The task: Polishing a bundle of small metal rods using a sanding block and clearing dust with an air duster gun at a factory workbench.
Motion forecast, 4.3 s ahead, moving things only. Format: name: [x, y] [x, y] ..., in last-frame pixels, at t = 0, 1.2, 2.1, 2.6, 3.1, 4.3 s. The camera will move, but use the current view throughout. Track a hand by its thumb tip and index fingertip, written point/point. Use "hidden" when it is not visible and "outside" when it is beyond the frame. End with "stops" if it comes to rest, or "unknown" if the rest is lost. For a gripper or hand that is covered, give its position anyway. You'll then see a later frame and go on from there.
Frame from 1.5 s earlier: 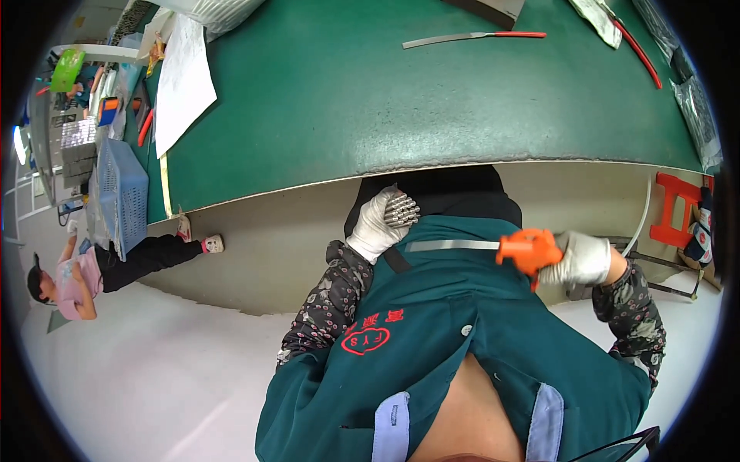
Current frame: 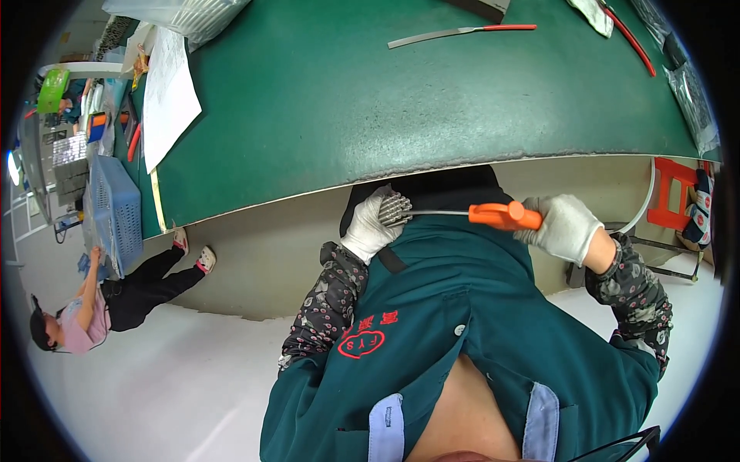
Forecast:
orange air duster gun: [504, 216] [506, 204] [570, 200] [614, 7] hidden hidden
bundle of small metal rods: [394, 210] [396, 211] [394, 206] [379, 226] [306, 68] [315, 63]
left hand: [395, 205]/[395, 196] [405, 220]/[402, 199] [395, 223]/[394, 200] [387, 222]/[380, 202] [349, 92]/[300, 36] [349, 85]/[304, 37]
right hand: [520, 235]/[527, 215] [523, 225]/[530, 204] [562, 230]/[557, 198] [617, 29]/[615, 20] [382, 78]/[372, 48] [332, 63]/[334, 54]

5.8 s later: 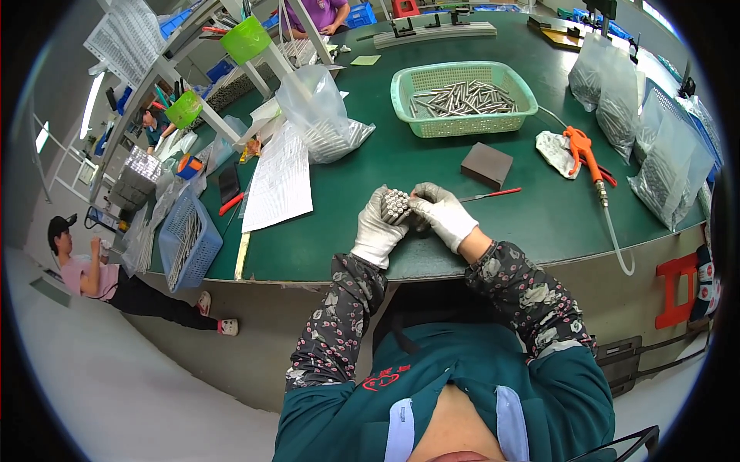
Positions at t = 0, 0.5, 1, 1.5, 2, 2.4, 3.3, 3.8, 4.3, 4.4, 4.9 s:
bundle of small metal rods: [395, 206] [398, 210] [397, 210] [398, 212] [398, 211] [396, 210] [385, 207] [380, 205] [390, 210] stops
left hand: [410, 220]/[392, 188] [407, 214]/[391, 188] [406, 214]/[391, 191] [405, 215]/[389, 191] [407, 215]/[392, 190] [408, 218]/[389, 189] [404, 226]/[390, 190] [405, 222]/[398, 204] [411, 232]/[399, 196] [412, 232]/[400, 195] [408, 236]/[404, 204]
right hand: [408, 201]/[407, 199] [411, 209]/[414, 202] [411, 212]/[416, 201] [412, 212]/[417, 203] [413, 213]/[419, 206] [414, 212]/[413, 204] [408, 205]/[402, 201] [407, 200]/[403, 196] [401, 196]/[404, 201] [415, 187]/[417, 188] [478, 183]/[477, 147]

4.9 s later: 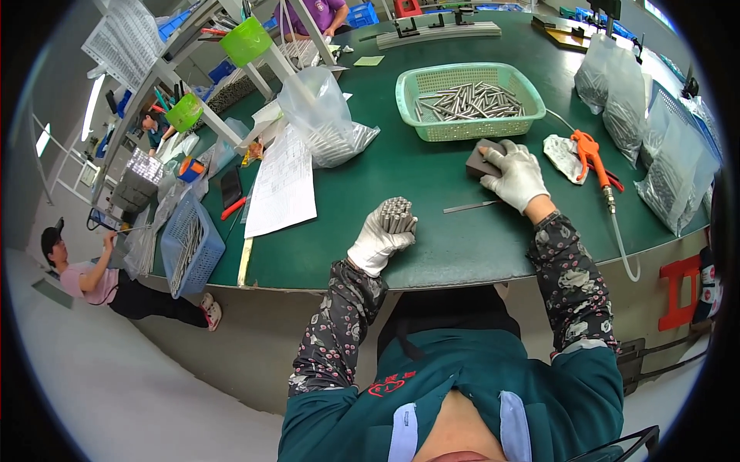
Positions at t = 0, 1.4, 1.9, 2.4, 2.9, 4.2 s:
brown sanding block: [486, 159] [444, 173] [471, 175] [476, 179] [472, 176] [484, 179]
right hand: [484, 188]/[483, 151] [442, 207]/[433, 166] [465, 192]/[467, 163] [424, 226]/[408, 208] [471, 203]/[480, 155] [383, 235]/[392, 207]

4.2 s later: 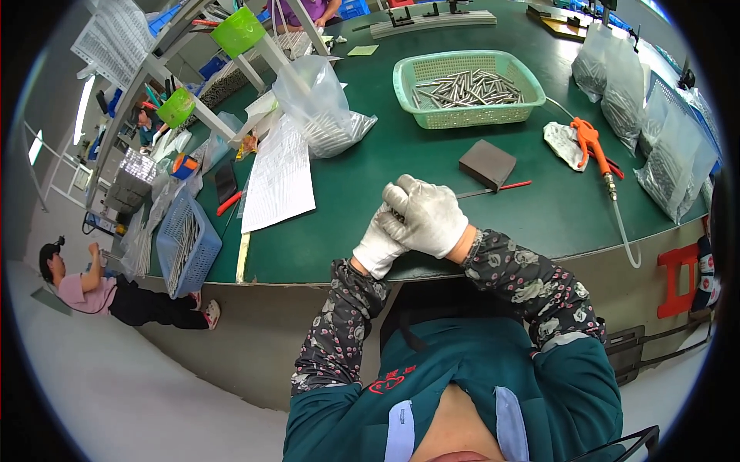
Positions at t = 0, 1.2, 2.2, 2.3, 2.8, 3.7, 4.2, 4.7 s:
bundle of small metal rods: [394, 215] [425, 217] [451, 308] [449, 313] stops
left hand: [428, 228]/[421, 196] [405, 225]/[402, 215] [451, 334]/[432, 298] [460, 333]/[439, 293] [457, 328]/[451, 302] [462, 327]/[452, 298] [456, 329]/[449, 303] [456, 329]/[450, 300]
right hand: [384, 225]/[392, 196] [422, 220]/[431, 208] [444, 291]/[443, 298] [445, 295]/[440, 300] stops

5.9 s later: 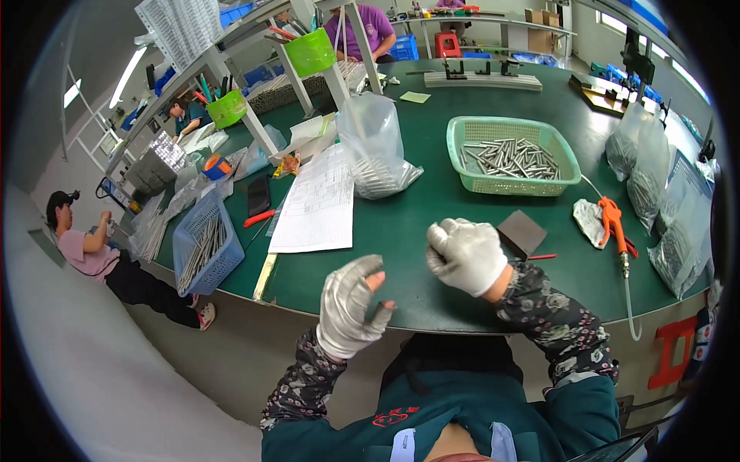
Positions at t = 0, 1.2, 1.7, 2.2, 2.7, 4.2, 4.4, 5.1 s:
left hand: [393, 299]/[382, 271] [389, 284]/[381, 262] [369, 269]/[364, 246] [343, 156]/[345, 143] [341, 149]/[342, 136] [491, 181]/[500, 153] [486, 165]/[496, 150] [513, 172]/[491, 145]
right hand: [435, 248]/[443, 242] [381, 158]/[381, 155] [411, 108]/[387, 112] [420, 131]/[417, 126] [423, 117]/[417, 111] [564, 308]/[569, 306] [564, 310]/[569, 305] [562, 317]/[567, 307]

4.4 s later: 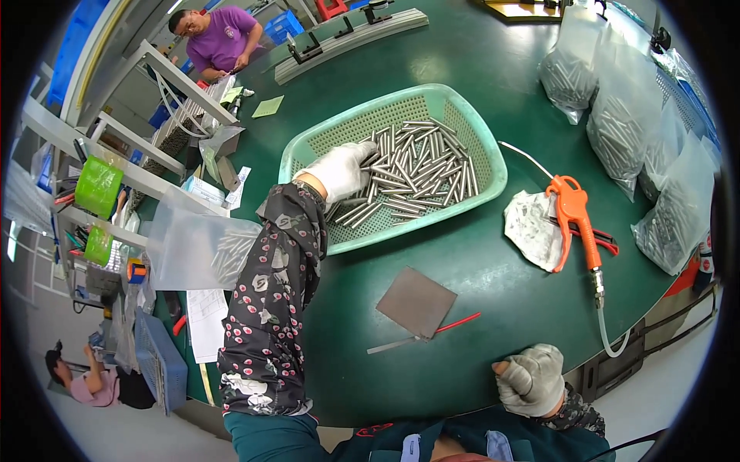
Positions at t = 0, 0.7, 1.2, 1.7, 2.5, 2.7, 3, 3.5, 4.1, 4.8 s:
bundle of small metal rods: hidden hidden hidden hidden hidden [388, 148] [358, 143] [355, 309] [339, 330] [325, 347]
left hand: [363, 177]/[373, 147] [404, 171]/[366, 139] [393, 173]/[369, 146] [381, 166]/[373, 153] [373, 148]/[376, 148] [363, 158]/[363, 146] [372, 176]/[371, 144] [379, 339]/[375, 309] [352, 343]/[340, 318] [355, 357]/[326, 324]
right hand: [502, 369]/[505, 372] [500, 377]/[501, 375] [499, 374]/[499, 370] [501, 371]/[501, 369] [503, 361]/[504, 361] [506, 357]/[505, 356] [506, 348]/[504, 348] [419, 397]/[437, 351] [309, 369]/[296, 363] [346, 351]/[336, 337]

